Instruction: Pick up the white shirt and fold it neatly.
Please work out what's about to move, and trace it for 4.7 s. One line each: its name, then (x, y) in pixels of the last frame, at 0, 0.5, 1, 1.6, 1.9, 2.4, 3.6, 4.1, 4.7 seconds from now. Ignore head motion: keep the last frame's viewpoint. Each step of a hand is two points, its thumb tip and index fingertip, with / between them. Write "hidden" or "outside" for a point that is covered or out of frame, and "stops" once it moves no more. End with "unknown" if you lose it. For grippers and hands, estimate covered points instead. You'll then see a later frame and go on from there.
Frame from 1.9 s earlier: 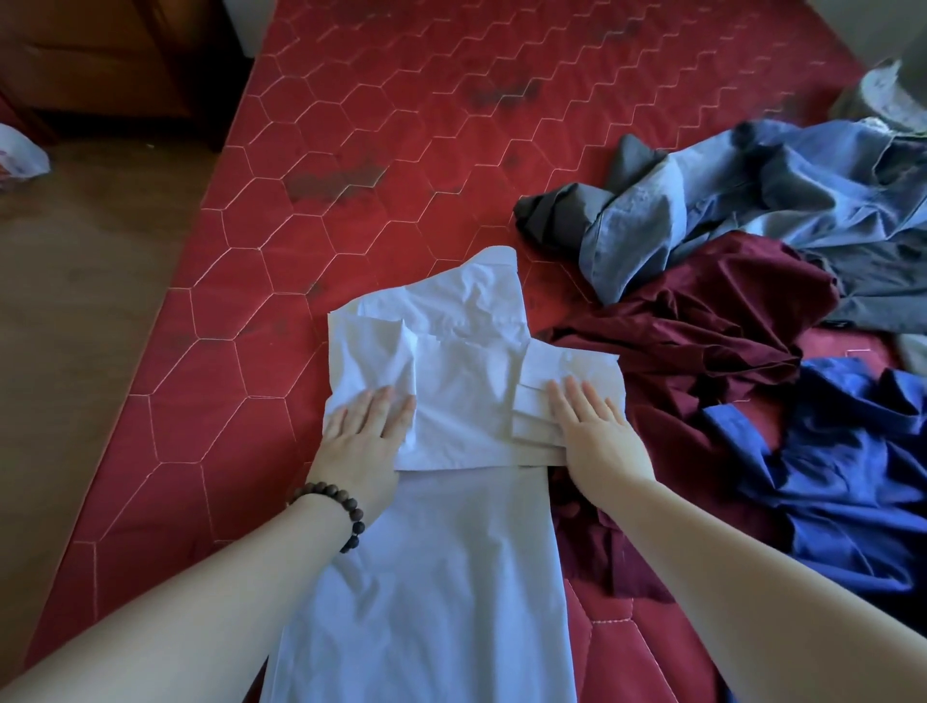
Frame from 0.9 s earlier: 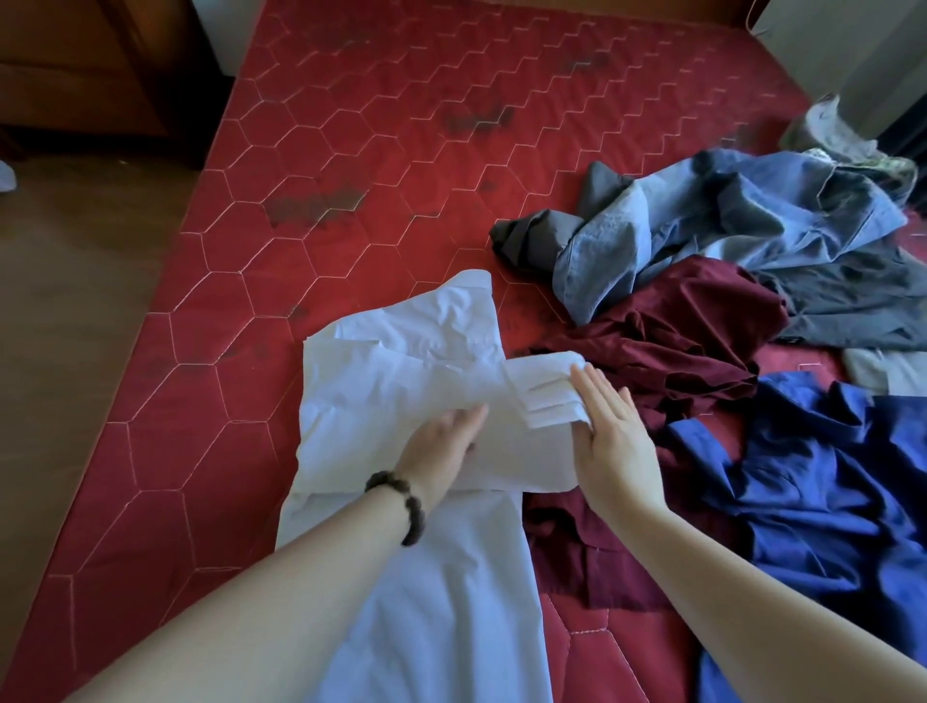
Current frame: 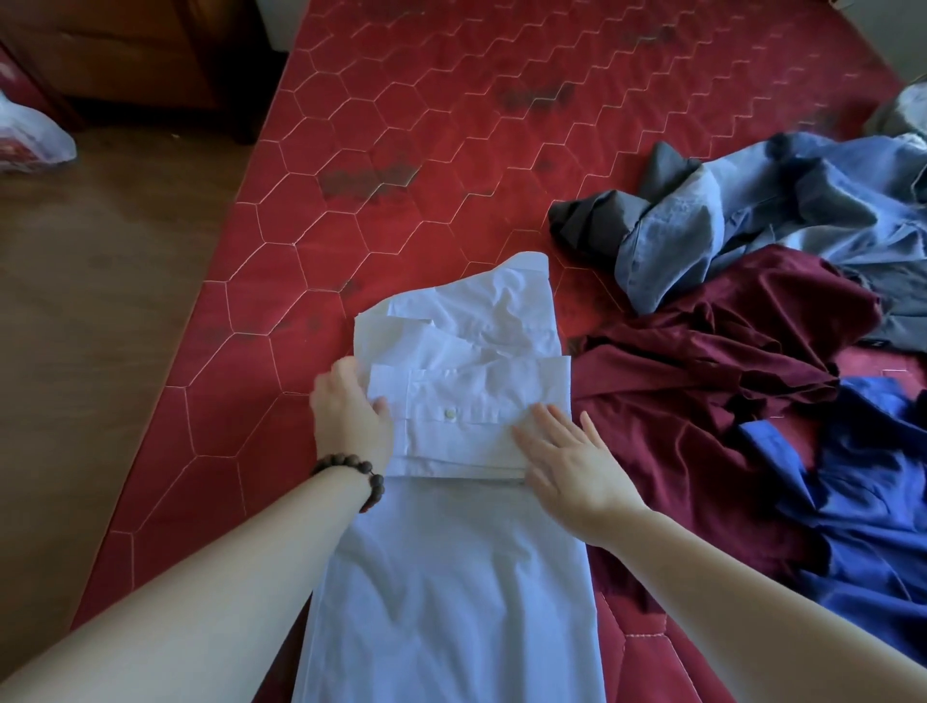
white shirt: (456, 486) (462, 485) (458, 472) (455, 473) (437, 491) (384, 505) (372, 657) (362, 679) (364, 680)
left hand: (375, 401)/(360, 373) (440, 416)/(431, 366) (412, 344)/(409, 302) (368, 328)/(343, 368) (353, 383)/(328, 405) (344, 458)/(323, 407) outside outside outside
right hand: (529, 458)/(512, 411) (474, 416)/(474, 370) (478, 371)/(477, 333) (468, 384)/(471, 340) (416, 447)/(417, 393) (374, 438)/(369, 391) outside outside outside

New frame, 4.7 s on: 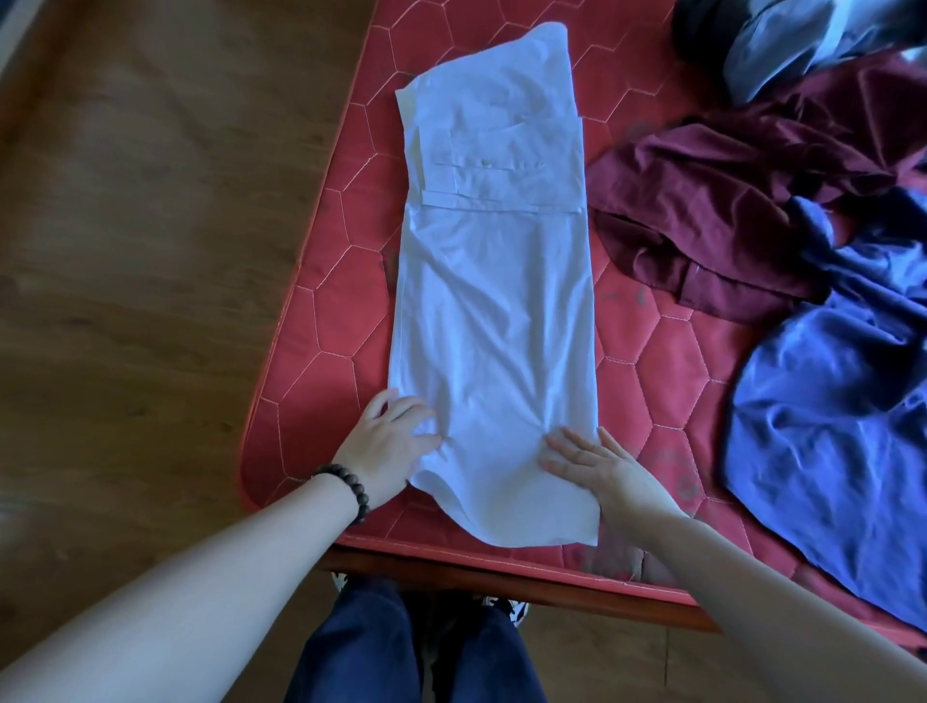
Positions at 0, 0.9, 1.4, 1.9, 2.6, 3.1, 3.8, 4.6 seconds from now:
white shirt: (495, 283) (486, 270) (485, 267) (493, 258) (485, 279) (483, 294) (484, 272) (481, 272)
left hand: (390, 466)/(431, 451) (392, 217)/(394, 252) (437, 409)/(399, 371) (390, 358)/(396, 344) (378, 386)/(398, 385) (398, 320)/(379, 344) (391, 201)/(393, 207) (359, 252)/(352, 236)
right hand: (587, 470)/(538, 444) (569, 261)/(562, 276) (552, 331)/(562, 335) (577, 341)/(578, 340) (562, 369)/(565, 371) (554, 309)/(562, 312) (570, 168)/(571, 167) (559, 215)/(566, 210)

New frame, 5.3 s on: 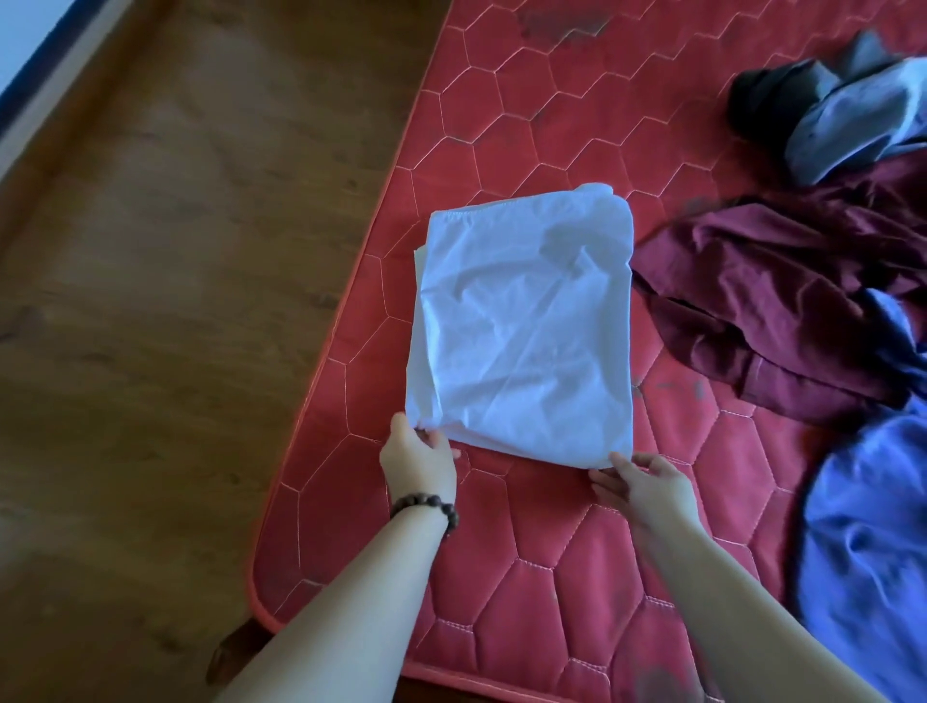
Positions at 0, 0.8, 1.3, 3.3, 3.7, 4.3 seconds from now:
white shirt: (524, 326) (524, 355) (516, 361) (520, 372) (501, 385) (571, 34)
left hand: (424, 430)/(426, 431) (396, 431)/(408, 465) (414, 447)/(398, 470) unknown
right hand: (612, 453)/(614, 456) (632, 483)/(636, 488) (621, 453)/(630, 453) (591, 398)/(610, 406) (596, 416)/(609, 419) (731, 181)/(760, 155)

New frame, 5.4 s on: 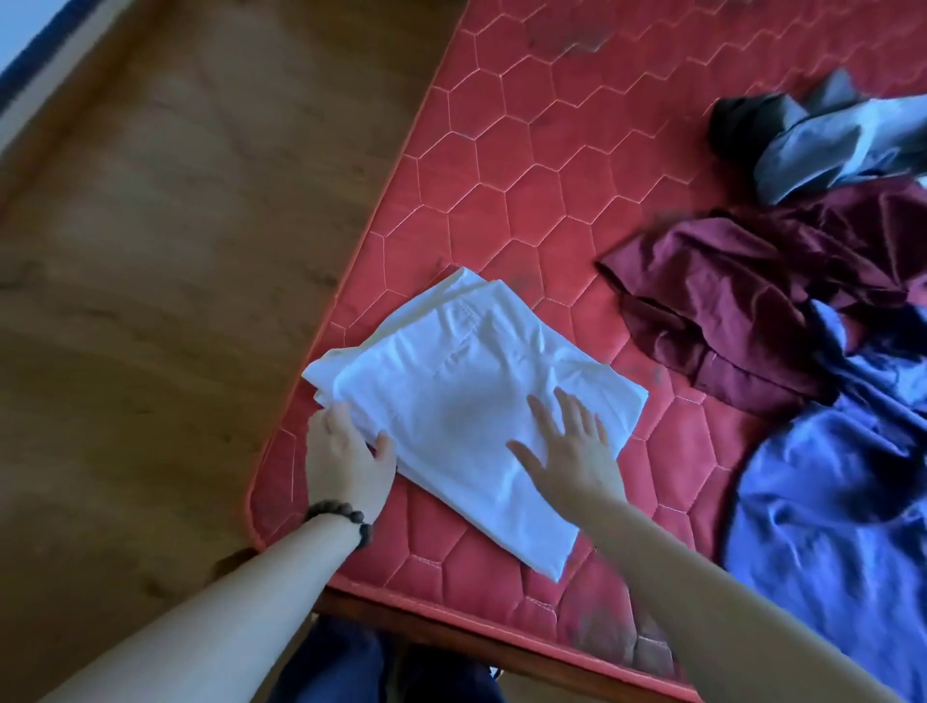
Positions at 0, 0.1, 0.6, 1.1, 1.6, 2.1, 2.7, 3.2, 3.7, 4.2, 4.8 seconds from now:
white shirt: (471, 406) (477, 412) (489, 433) (494, 438) (492, 457) (493, 469) (489, 461) (484, 447) (489, 447) (492, 416) (495, 411)
left hand: (384, 434)/(354, 411) (383, 433)/(352, 446) (403, 373)/(393, 382) (400, 457)/(393, 458) (396, 523)/(378, 548) (400, 544)/(393, 560) (428, 338)/(416, 341) (436, 362)/(431, 352) (410, 327)/(380, 320) (429, 276)/(418, 248) (444, 413)/(446, 362)
right hand: (511, 438)/(533, 393) (539, 389)/(557, 341) (562, 447)/(587, 449) (557, 481)/(579, 456) (566, 518)/(576, 527) (565, 523)/(576, 525) (523, 376)/(541, 357) (457, 363)/(458, 346) (516, 360)/(538, 339) (558, 325)/(584, 306) (560, 422)/(577, 384)

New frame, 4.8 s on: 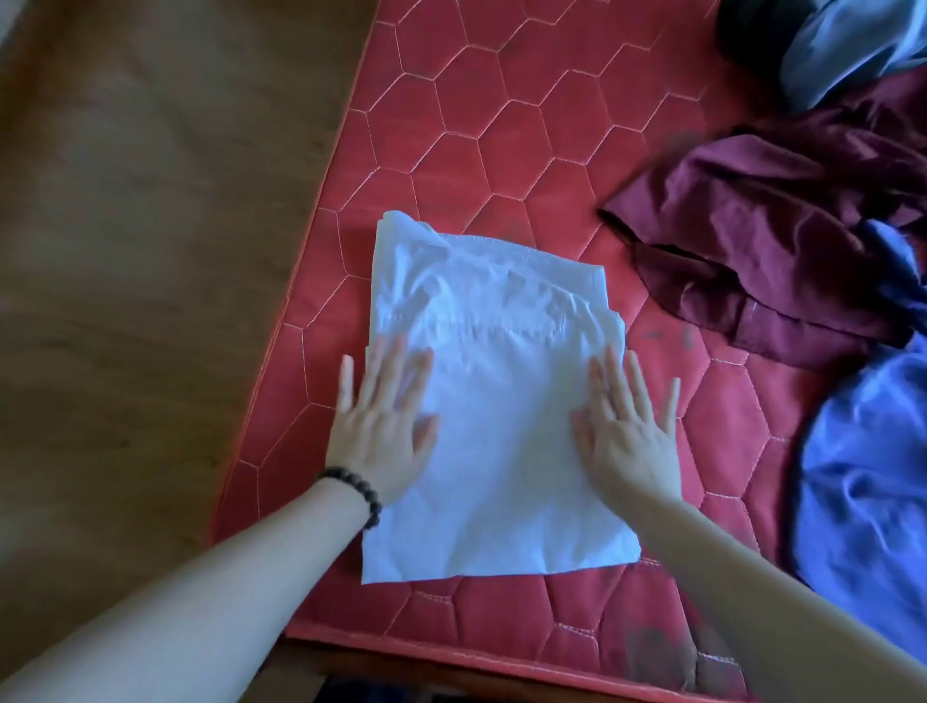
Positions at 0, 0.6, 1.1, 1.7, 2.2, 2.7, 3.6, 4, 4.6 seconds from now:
white shirt: (495, 406) (494, 399) (498, 324) (499, 355) (499, 385) (496, 394) (492, 394) (437, 321) (438, 342)
left hand: (433, 416)/(428, 354) (349, 461)/(426, 439) (392, 308)/(390, 321) (396, 310)/(380, 332) (382, 323)/(373, 331) (474, 361)/(479, 311) (426, 351)/(423, 305) (332, 287)/(310, 236) (405, 315)/(402, 263)
right hand: (576, 410)/(591, 360) (652, 490)/(583, 447) (612, 328)/(590, 351) (596, 376)/(594, 399) (612, 385)/(614, 404) (506, 363)/(523, 315) (564, 381)/(604, 327) (512, 308)/(531, 266) (465, 325)/(503, 283)

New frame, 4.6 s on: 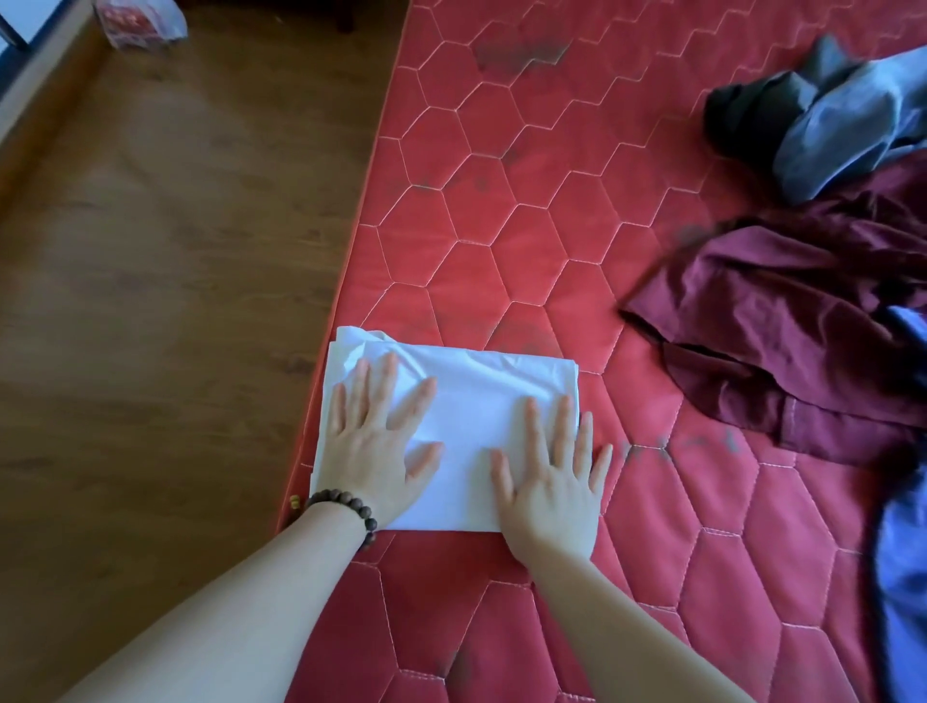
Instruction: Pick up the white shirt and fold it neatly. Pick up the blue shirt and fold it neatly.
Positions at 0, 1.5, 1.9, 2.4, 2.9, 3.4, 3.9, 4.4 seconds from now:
white shirt: (452, 435) (369, 377) (369, 377) (369, 377) (369, 377) (369, 377) (369, 377) hidden
dark blue shirt: (904, 565) (904, 565) (904, 565) (908, 571) outside (922, 623) outside hidden
left hand: (433, 443)/(423, 383) outside outside outside outside outside outside unknown
right hand: (498, 450)/(534, 399) outside outside outside outside outside outside unknown

